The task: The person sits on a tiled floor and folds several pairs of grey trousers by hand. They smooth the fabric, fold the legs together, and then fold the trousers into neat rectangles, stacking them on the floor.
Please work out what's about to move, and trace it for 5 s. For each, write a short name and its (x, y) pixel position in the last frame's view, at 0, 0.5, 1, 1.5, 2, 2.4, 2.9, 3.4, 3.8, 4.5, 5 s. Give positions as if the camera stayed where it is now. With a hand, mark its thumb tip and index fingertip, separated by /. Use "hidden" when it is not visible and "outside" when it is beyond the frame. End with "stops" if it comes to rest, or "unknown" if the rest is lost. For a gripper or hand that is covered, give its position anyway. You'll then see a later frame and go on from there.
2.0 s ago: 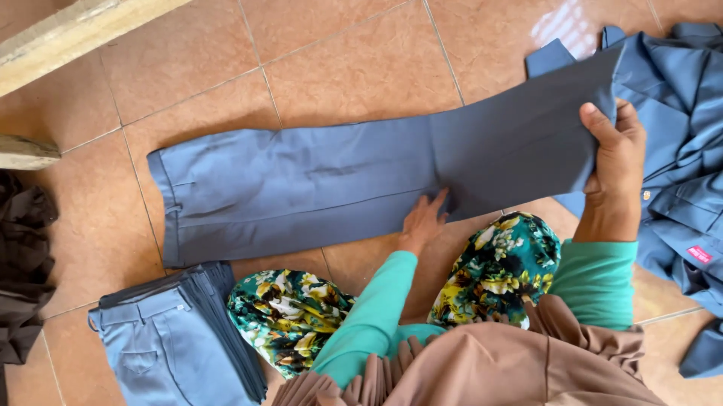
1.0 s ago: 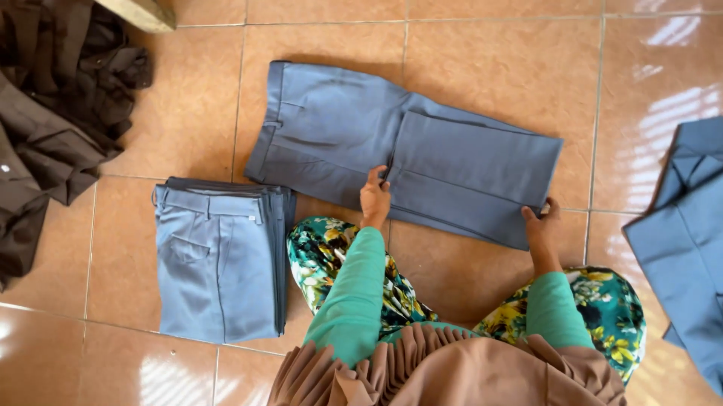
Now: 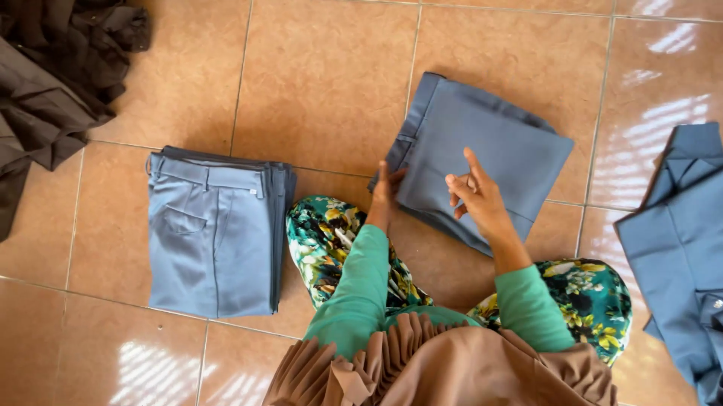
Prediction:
grey-blue trousers: (474, 160) (469, 160) (468, 171) (420, 152) (483, 151) (483, 151) (488, 152) (486, 154) (491, 152) (490, 156) (485, 157)
left hand: (390, 159)/(405, 172) (388, 175)/(377, 165) (425, 199)/(401, 192) (460, 153)/(436, 139) (401, 161)/(400, 156) (408, 174)/(401, 175) (400, 180)/(398, 176) (420, 180)/(413, 181) (410, 171)/(405, 169) (410, 191)/(405, 192) (407, 190)/(401, 194)
right hand: (453, 179)/(472, 157) (472, 225)/(496, 201) (477, 250)/(498, 214) (470, 235)/(471, 229) (514, 235)/(527, 228) (511, 233)/(517, 235) (535, 233)/(534, 234) (520, 236)/(527, 239) (536, 233)/(535, 237) (540, 234)/(540, 237) (535, 230)/(535, 234)

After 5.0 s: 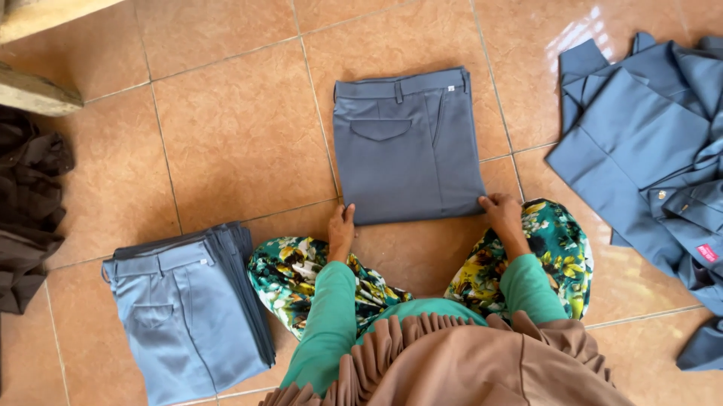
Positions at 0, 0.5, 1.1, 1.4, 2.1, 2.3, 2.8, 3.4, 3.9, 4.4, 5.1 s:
grey-blue trousers: (408, 147) (408, 147) (411, 151) (410, 154) (447, 159) (447, 159) (445, 152) (462, 135) (464, 133) (439, 171) (129, 285)
left hand: (352, 203)/(350, 208) (353, 209)/(344, 205) (382, 228)/(374, 204) (463, 295)/(470, 278) (576, 240)/(582, 228) (566, 210)/(578, 191) (493, 140)/(510, 130) (483, 104)/(484, 61) (471, 183)/(483, 211) (431, 207)/(409, 204) (190, 358)/(185, 352)
right hand: (481, 194)/(485, 198) (475, 188)/(484, 186) (478, 203)/(483, 197) (471, 205)/(478, 195) (555, 168)/(563, 151) (600, 191)/(616, 173) (505, 152)/(516, 148) (505, 165)/(516, 148) (506, 158)/(510, 149) (499, 139)/(505, 141) (176, 191)/(171, 166)

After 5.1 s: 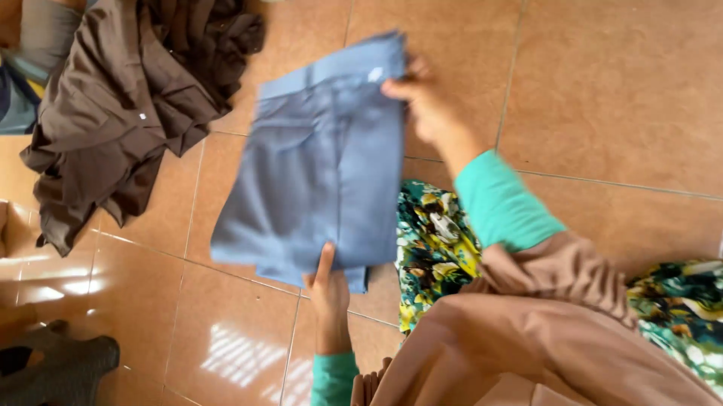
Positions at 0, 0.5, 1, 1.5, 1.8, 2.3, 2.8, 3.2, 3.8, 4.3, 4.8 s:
grey-blue trousers: (316, 158) (309, 220) (303, 207) stops
left hand: (330, 243)/(323, 237) (313, 278)/(298, 272) (322, 209)/(294, 195) (380, 152)/(361, 129) (485, 142)/(480, 112) outside outside outside outside outside outside
right hand: (385, 91)/(389, 66) (354, 175)/(363, 153) (349, 174)/(336, 142) (402, 147)/(403, 116) (518, 151)/(538, 124) outside outside outside outside outside outside

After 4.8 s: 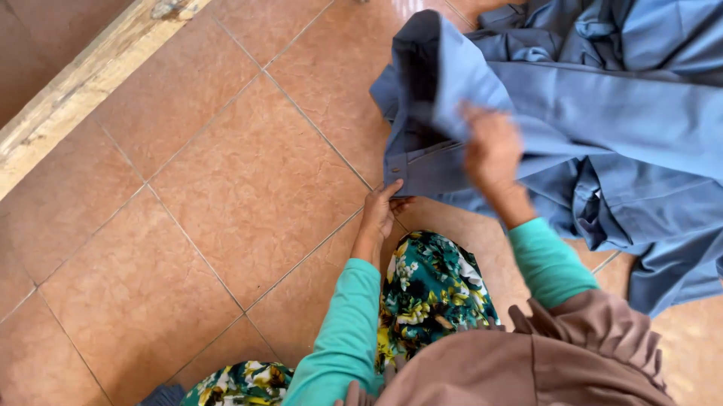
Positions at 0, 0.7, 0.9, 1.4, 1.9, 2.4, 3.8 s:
grey-blue trousers: (576, 113) (444, 178) (405, 199) (345, 229) (307, 247) (247, 273) (212, 304)
left hand: (403, 181)/(400, 180) (277, 237)/(281, 239) (245, 250)/(259, 255) (239, 309)/(209, 309) (234, 304)/(262, 312) (164, 341)/(198, 343) (216, 275)/(214, 272)
right hand: (474, 140)/(463, 114) (313, 243)/(296, 226) (292, 260)/(282, 253) (316, 286)/(297, 273) (272, 305)/(260, 300) (318, 286)/(307, 281) (354, 210)/(359, 201)

